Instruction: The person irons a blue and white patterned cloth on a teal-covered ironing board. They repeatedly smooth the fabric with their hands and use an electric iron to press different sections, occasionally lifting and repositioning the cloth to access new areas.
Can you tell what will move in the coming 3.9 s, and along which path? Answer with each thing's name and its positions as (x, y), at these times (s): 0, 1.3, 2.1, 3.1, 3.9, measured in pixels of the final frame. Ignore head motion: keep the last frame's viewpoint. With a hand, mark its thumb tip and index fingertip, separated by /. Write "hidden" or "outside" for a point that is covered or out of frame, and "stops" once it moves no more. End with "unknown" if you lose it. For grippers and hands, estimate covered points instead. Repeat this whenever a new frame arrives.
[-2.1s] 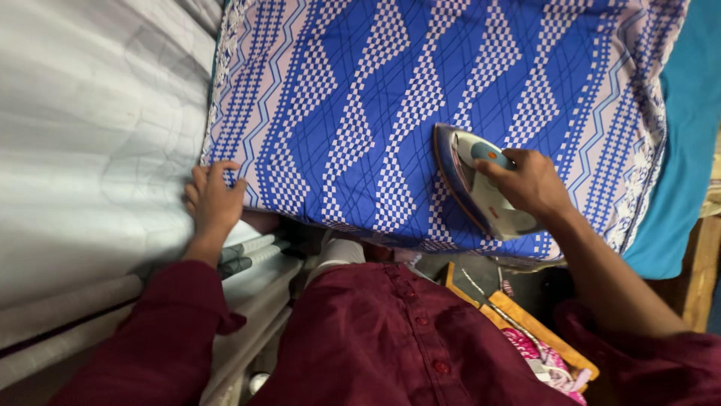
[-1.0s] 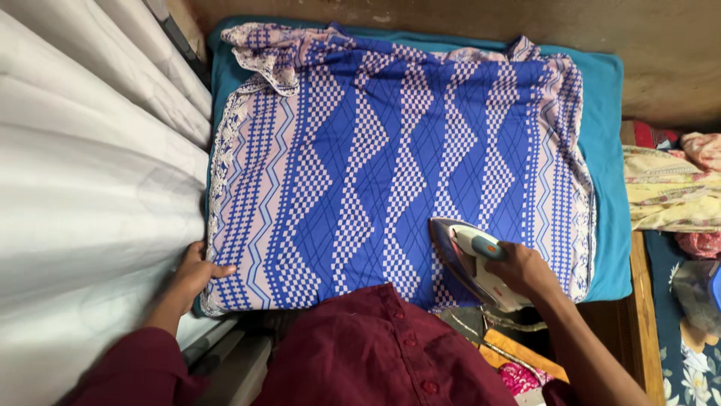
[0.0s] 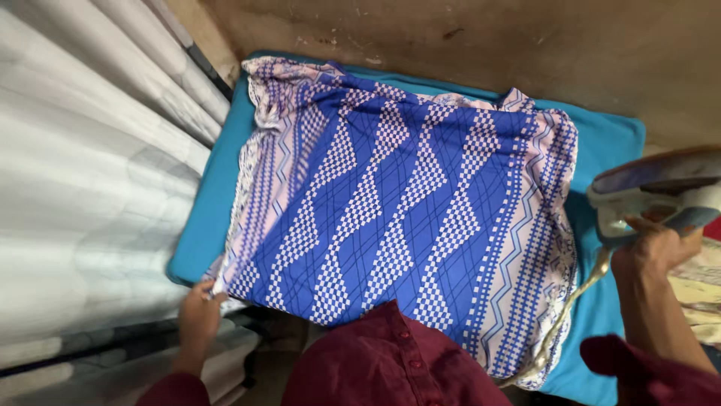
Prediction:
blue and white patterned cloth: (403, 214) (408, 216) (408, 220) (352, 214) (303, 209)
electric iron: (656, 194) (626, 230) stops
left hand: (226, 294)/(215, 283) (268, 301)/(264, 292) (262, 296)/(252, 291) (188, 247)/(193, 241) (186, 252)/(197, 258)
right hand: (644, 218)/(669, 204) (579, 263)/(625, 259) (520, 264)/(536, 253) (477, 310)/(503, 309) (413, 302)/(370, 292)

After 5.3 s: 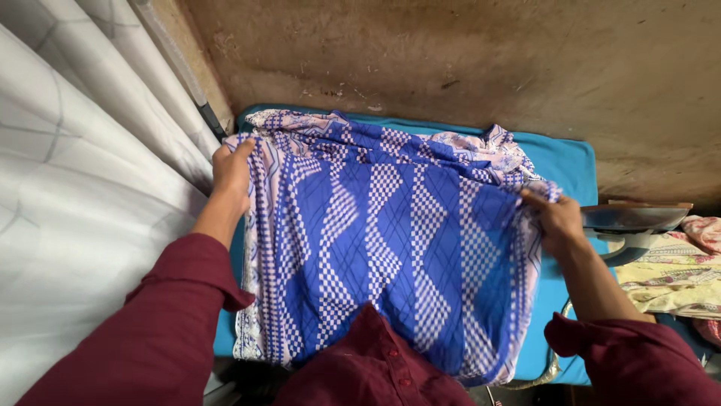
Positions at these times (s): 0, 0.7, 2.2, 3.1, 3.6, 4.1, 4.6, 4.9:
blue and white patterned cloth: (389, 248) (394, 222) (392, 252) (392, 251) (398, 253) (396, 252) (407, 250) (411, 253)
left hand: (250, 140)/(253, 140) (259, 104)/(253, 94) (222, 371)/(222, 363) (195, 348)/(187, 344) (210, 343)/(168, 327) (276, 330)/(237, 309) (273, 340)/(237, 325) (274, 344)/(240, 325)
right hand: (525, 192)/(523, 192) (551, 160)/(548, 164) (563, 370)/(557, 368) (557, 347)/(559, 327) (560, 314)/(559, 302) (542, 267)/(541, 270) (568, 272)/(570, 273) (571, 280)/(571, 281)

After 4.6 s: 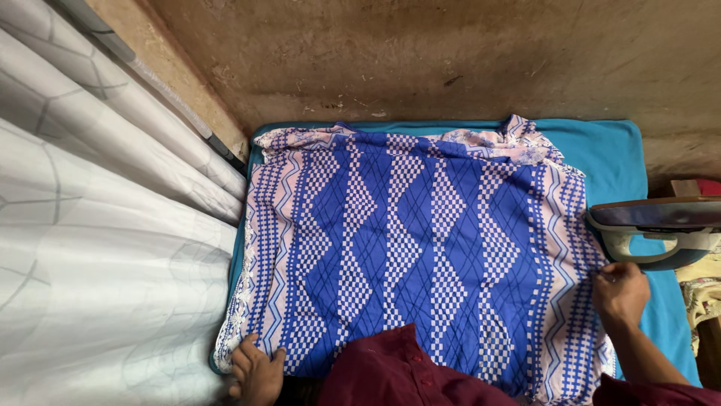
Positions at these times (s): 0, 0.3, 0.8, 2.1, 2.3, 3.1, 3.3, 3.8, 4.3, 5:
blue and white patterned cloth: (417, 257) (420, 260) (413, 253) (413, 252) (410, 251) (413, 258) (421, 260) (420, 253) (419, 246) (408, 238)
left hand: (285, 351)/(252, 336) (285, 355)/(254, 336) (252, 360)/(224, 349) (283, 376)/(292, 376) (286, 377)/(292, 378) (306, 354)/(298, 363) (359, 321)/(358, 305) (449, 299)/(447, 277) (497, 208)/(502, 178) (534, 184)/(523, 161)
right hand: (602, 276)/(606, 277) (605, 285)/(605, 286) (599, 353)/(629, 357) (599, 377)/(590, 385) (608, 377)/(606, 380) (562, 334)/(573, 323) (530, 315)/(543, 294) (569, 262)/(573, 247) (561, 264)/(563, 241) (559, 268)/(556, 246)

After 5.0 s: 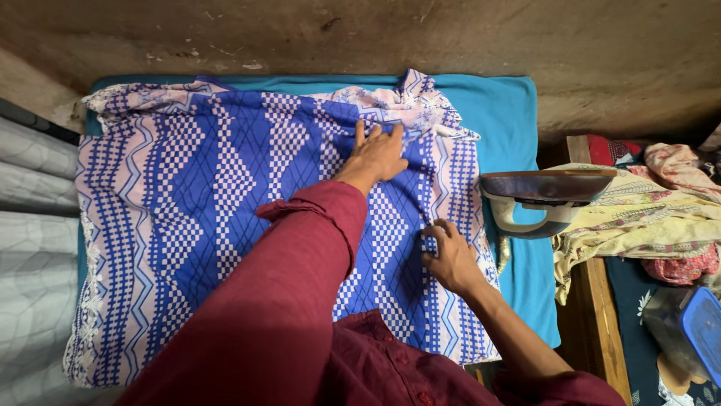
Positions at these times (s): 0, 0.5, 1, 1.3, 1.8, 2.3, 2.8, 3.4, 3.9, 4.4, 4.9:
blue and white patterned cloth: (276, 226) (273, 221) (265, 211) (267, 208) (262, 215) (258, 215) (256, 220) (259, 215) (263, 209) (260, 222) (260, 223)
left hand: (407, 164)/(400, 135) (399, 162)/(401, 147) (407, 118)/(398, 106) (410, 73)/(399, 39) (409, 158)/(436, 137) (428, 173)/(441, 176) (432, 181)/(435, 181) (430, 162)/(437, 161) (434, 169)/(451, 159) (441, 174)/(445, 176) (426, 165)/(433, 165)

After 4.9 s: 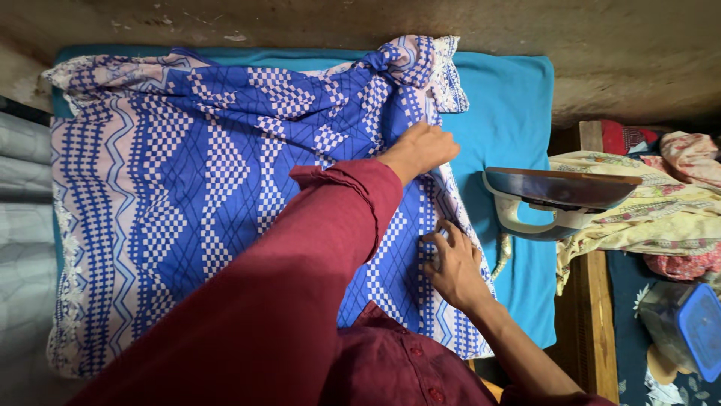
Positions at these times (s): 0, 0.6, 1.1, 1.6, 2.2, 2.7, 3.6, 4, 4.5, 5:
blue and white patterned cloth: (254, 209) (262, 202) (264, 201) (268, 204) (262, 197) (261, 190) (260, 186) (265, 182) (260, 180) (270, 196)
left hand: (438, 153)/(445, 153) (447, 148)/(457, 139) (450, 148)/(450, 151) (443, 157)/(448, 150) (412, 162)/(415, 156) (435, 126)/(441, 133) (446, 111)/(454, 111) (482, 72)/(493, 53) (457, 108)/(502, 66) (457, 120)/(490, 89)

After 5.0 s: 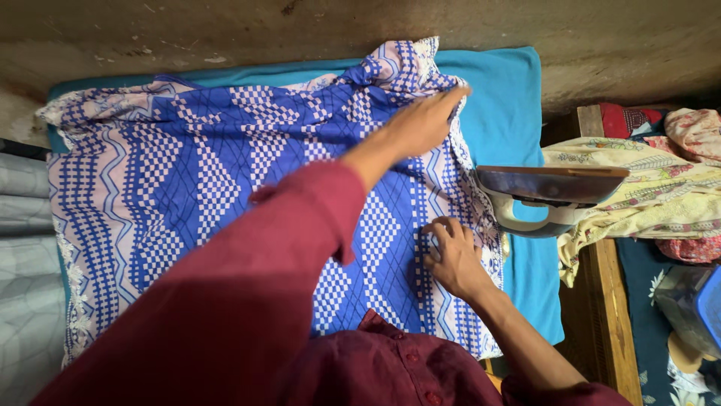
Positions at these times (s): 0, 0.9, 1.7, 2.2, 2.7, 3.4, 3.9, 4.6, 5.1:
blue and white patterned cloth: (265, 214) (303, 230) (303, 229) (289, 235) (288, 238) (304, 239) (290, 257) (293, 256) (310, 246)
electric iron: (545, 196) (545, 196) (545, 196) (545, 196) (545, 196) (545, 196) (545, 196) (545, 196) (567, 192)
left hand: (439, 119)/(468, 84) (233, 309)/(212, 282) (236, 302)/(208, 275) (145, 285)/(113, 267) (107, 329)/(55, 326) (79, 405)/outside (153, 375)/(139, 342) (153, 314)/(130, 281) (164, 336)/(137, 302)
right hand: (430, 259)/(425, 231) (436, 157)/(429, 154) (397, 213)/(406, 167) (440, 282)/(458, 245) (481, 311)/(505, 289) (524, 345)/(540, 350) (435, 325)/(451, 297) (460, 265)/(479, 244) (544, 219)/(561, 206)

